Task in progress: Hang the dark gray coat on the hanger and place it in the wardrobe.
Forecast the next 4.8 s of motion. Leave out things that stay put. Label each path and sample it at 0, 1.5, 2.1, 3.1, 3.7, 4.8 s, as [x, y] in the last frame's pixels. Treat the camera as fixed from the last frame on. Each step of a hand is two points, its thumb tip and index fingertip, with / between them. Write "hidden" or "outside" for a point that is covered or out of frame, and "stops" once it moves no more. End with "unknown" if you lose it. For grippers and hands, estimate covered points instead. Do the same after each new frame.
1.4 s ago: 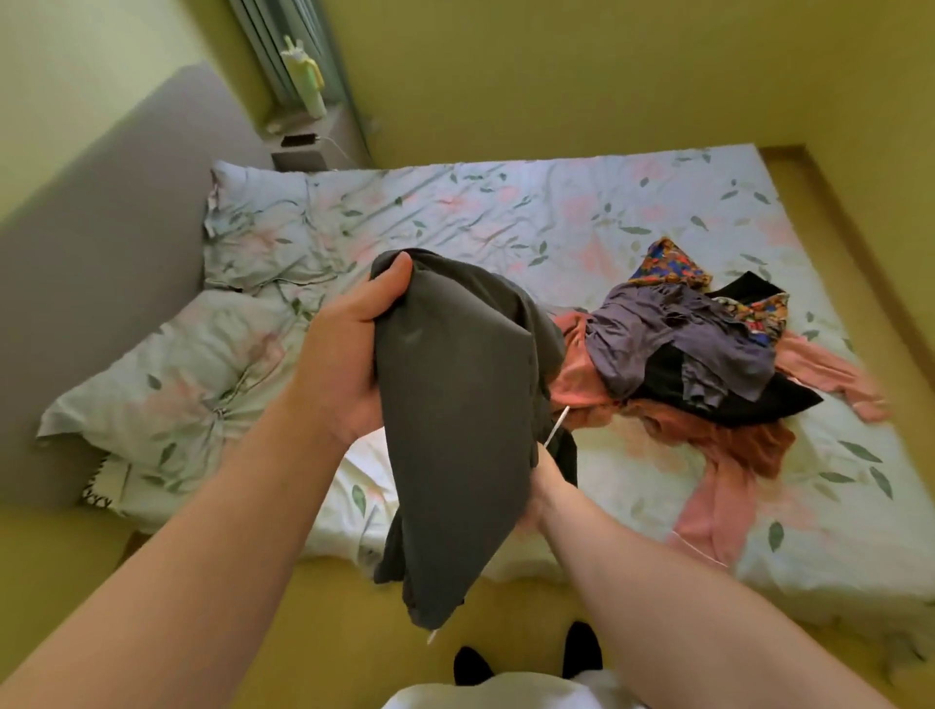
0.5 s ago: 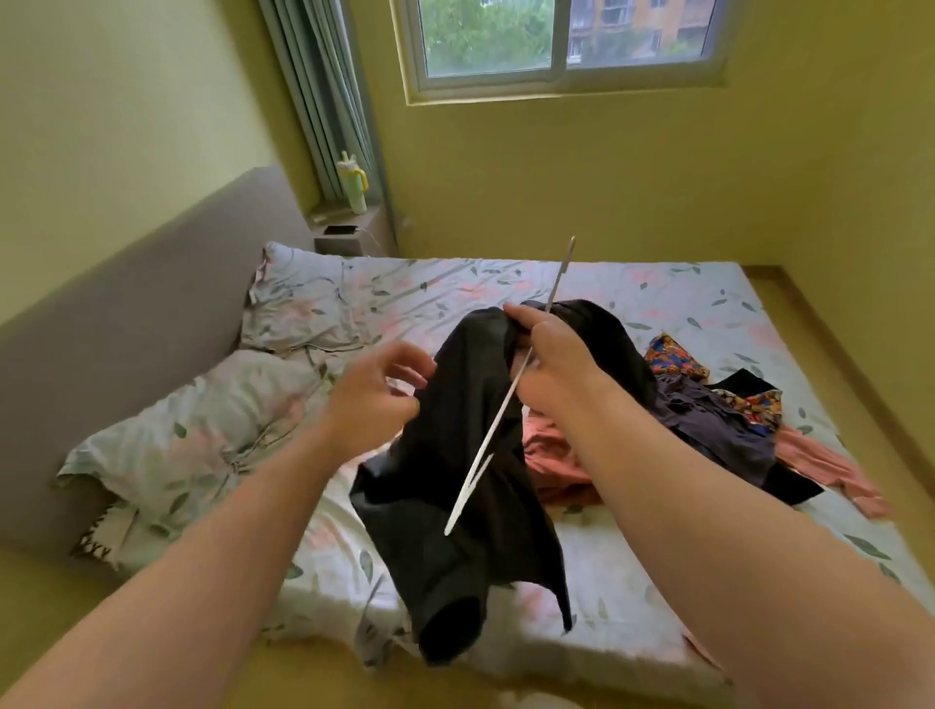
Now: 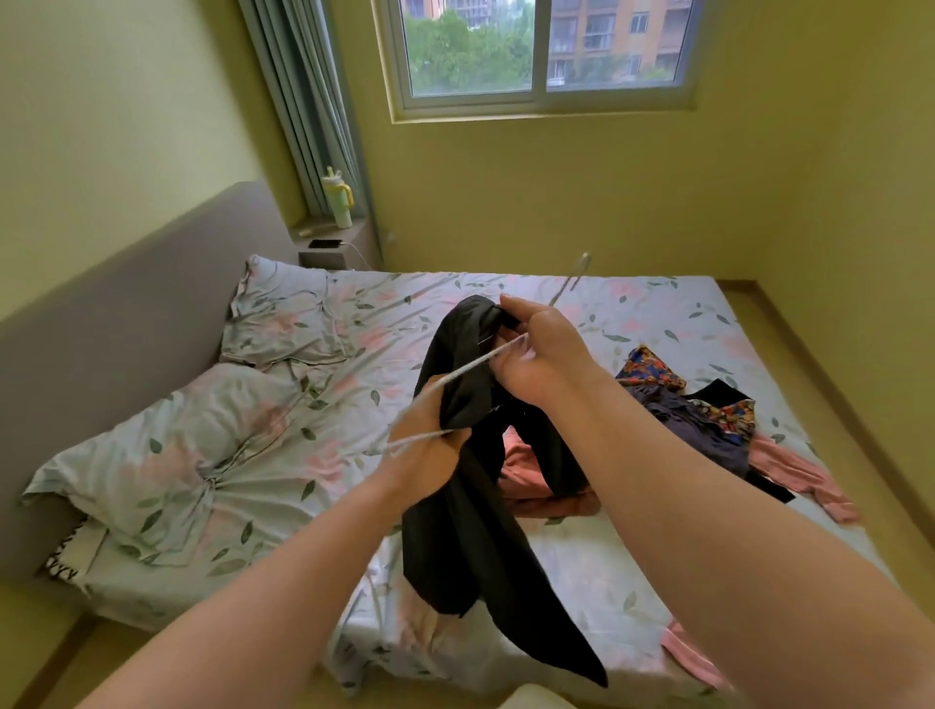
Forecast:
dark gray coat: [475, 475] [402, 511] [383, 523] [404, 492] [387, 507] [389, 533]
white wire hanger: [482, 360] [466, 457] [452, 469] [435, 451] [430, 442] [377, 458]
left hand: [461, 423]/[462, 375] [302, 396]/[317, 405] [266, 456]/[271, 428] [373, 406]/[371, 340] [448, 357]/[425, 351] [402, 422]/[389, 409]
right hand: [492, 304]/[481, 309] [450, 422]/[477, 470] [453, 416]/[456, 458] [436, 400]/[453, 415] [436, 410]/[431, 405] [397, 366]/[419, 376]

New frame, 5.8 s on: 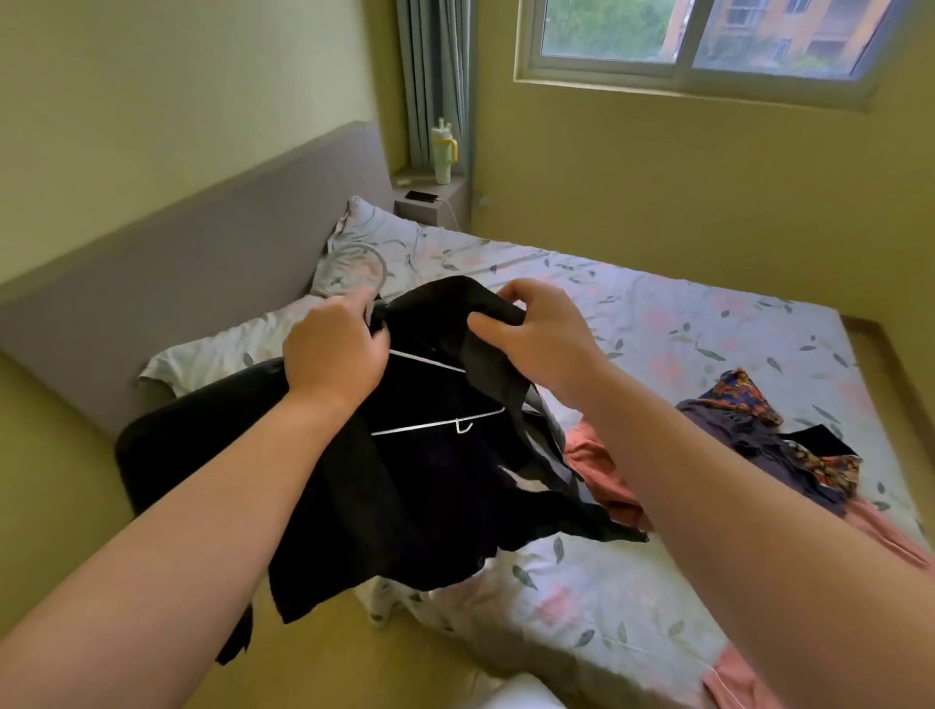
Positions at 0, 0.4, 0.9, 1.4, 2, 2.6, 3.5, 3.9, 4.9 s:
dark gray coat: [402, 460] [374, 439] [351, 485] outside hidden hidden hidden hidden hidden
white wire hanger: [373, 383] [310, 363] [249, 409] outside hidden hidden hidden hidden hidden
left hand: [382, 319]/[372, 318] [318, 319]/[316, 300] [243, 352]/[237, 330] outside unknown
right hand: [469, 315]/[485, 316] [476, 362]/[476, 321] [400, 369]/[415, 359] [248, 676]/outside unknown

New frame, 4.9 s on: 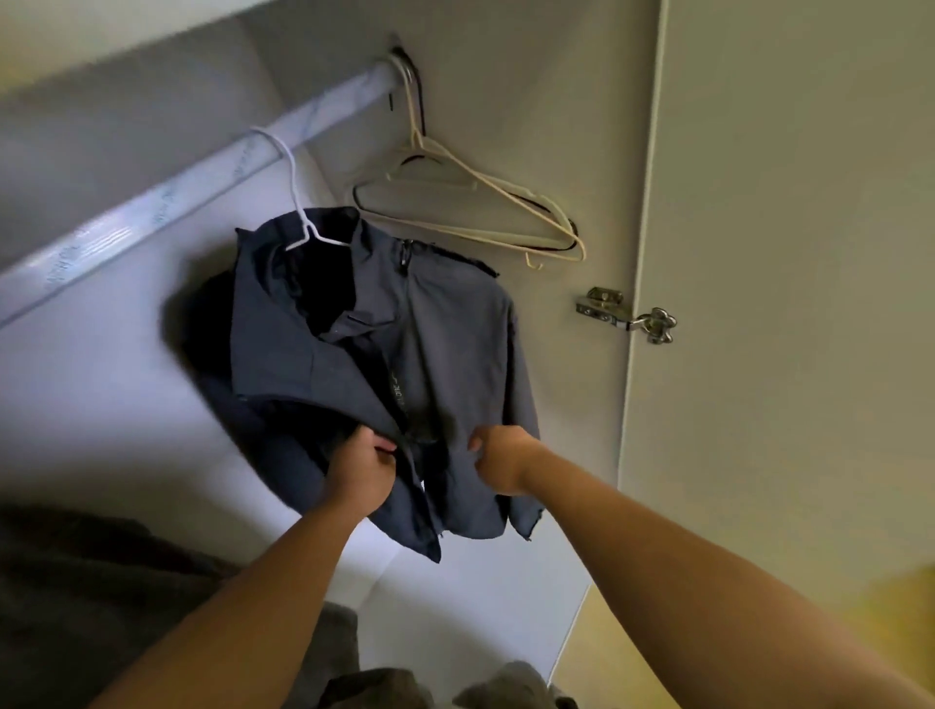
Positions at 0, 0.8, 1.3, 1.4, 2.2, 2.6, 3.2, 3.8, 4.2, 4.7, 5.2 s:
dark gray coat: [387, 373] [418, 387] [400, 416] [406, 421] [436, 434] [440, 443] [441, 445] [446, 440] [453, 445] stops
left hand: [386, 456]/[392, 451] [453, 523]/[456, 523] [462, 532]/[464, 538] [462, 535]/[461, 537] [506, 568]/[502, 560] [529, 558]/[522, 562] [508, 556]/[501, 566] [494, 561]/[492, 557] [496, 560]/[493, 573] stops
right hand: [482, 461]/[473, 445] [506, 546]/[515, 550] [524, 530]/[522, 539] [526, 539]/[538, 538] [549, 553]/[547, 561] [527, 579]/[529, 585] [522, 585]/[522, 585] [521, 580]/[521, 579] [513, 573]/[516, 571] stops

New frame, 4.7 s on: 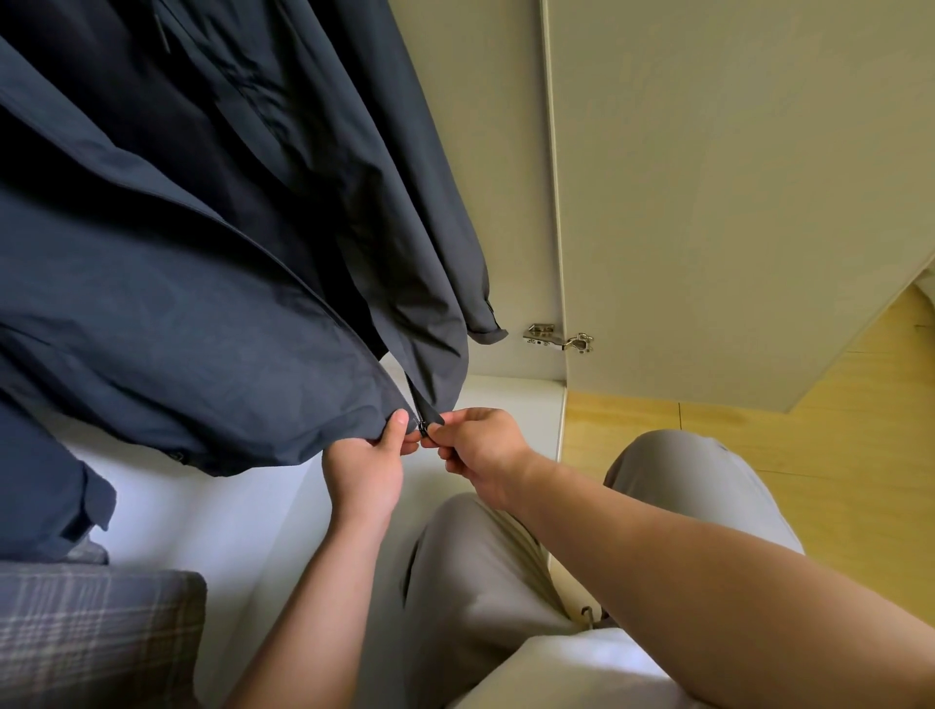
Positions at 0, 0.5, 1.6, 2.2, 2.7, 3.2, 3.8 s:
dark gray coat: [226, 190] [234, 194] [236, 189] [207, 183] [170, 171] [187, 188] [176, 155]
left hand: [398, 414]/[412, 431] [407, 417]/[406, 441] [413, 419]/[397, 430] [404, 423]/[410, 425] [402, 445]/[392, 416] [393, 441]/[389, 432] [373, 418]/[383, 412]
right hand: [432, 435]/[432, 428] [434, 435]/[435, 429] [433, 429]/[439, 420] [430, 411]/[458, 414] [418, 420]/[417, 423] [420, 387]/[411, 363] [429, 383]/[413, 363]

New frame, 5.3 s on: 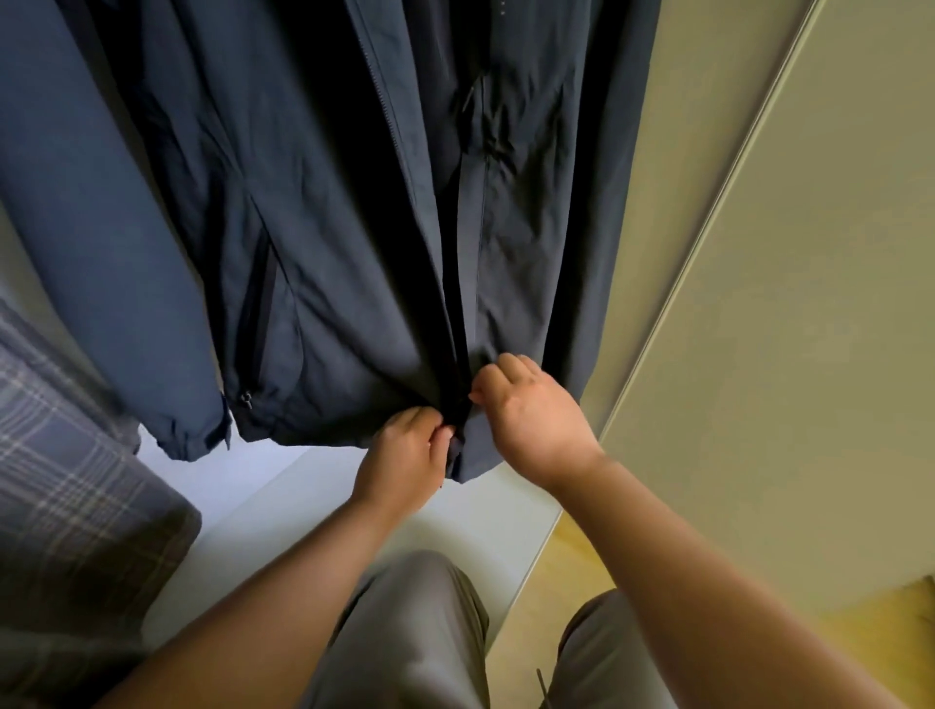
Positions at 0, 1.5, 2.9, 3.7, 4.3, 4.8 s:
dark gray coat: [387, 190] [366, 118] [350, 60] [356, 72] [358, 52] [362, 41]
left hand: [441, 425]/[429, 440] [454, 361]/[429, 386] [444, 274]/[418, 303] [458, 180]/[435, 197] [449, 127]/[426, 166] [466, 85]/[437, 121]
right hand: [483, 389]/[488, 395] [485, 303]/[496, 307] [478, 174]/[483, 180] [462, 130]/[469, 146] [478, 57]/[488, 69] outside

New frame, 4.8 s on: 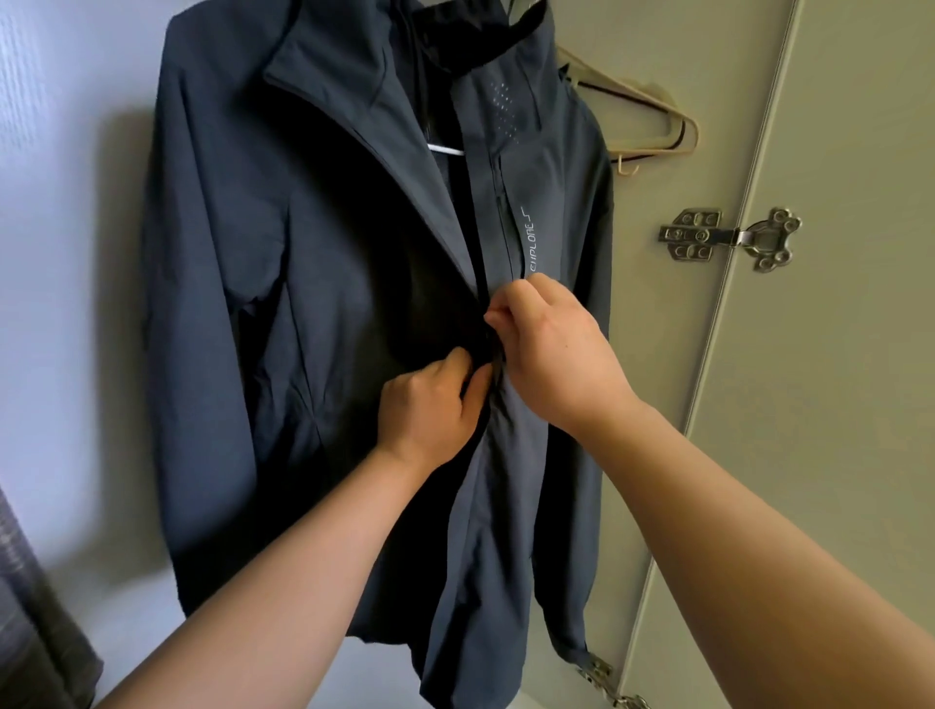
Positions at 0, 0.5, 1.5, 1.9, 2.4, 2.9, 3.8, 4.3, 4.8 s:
dark gray coat: [409, 344] [404, 344] [415, 334] [413, 317] [420, 299] [440, 289] [429, 266] [419, 264] [414, 261]
left hand: [479, 364]/[457, 382] [475, 314]/[457, 334] [499, 252]/[468, 280] [489, 216]/[461, 251] [477, 226]/[451, 260] [531, 129]/[497, 151] [465, 76]/[453, 115] [216, 26]/outside [163, 30]/[184, 24]
right hand: [495, 308]/[502, 313] [485, 269]/[494, 273] [510, 164]/[517, 173] [530, 82]/[543, 86] [542, 24]/[539, 35] [575, 12]/outside [601, 79]/[606, 85] [585, 100]/[579, 104] [590, 135]/[592, 112]

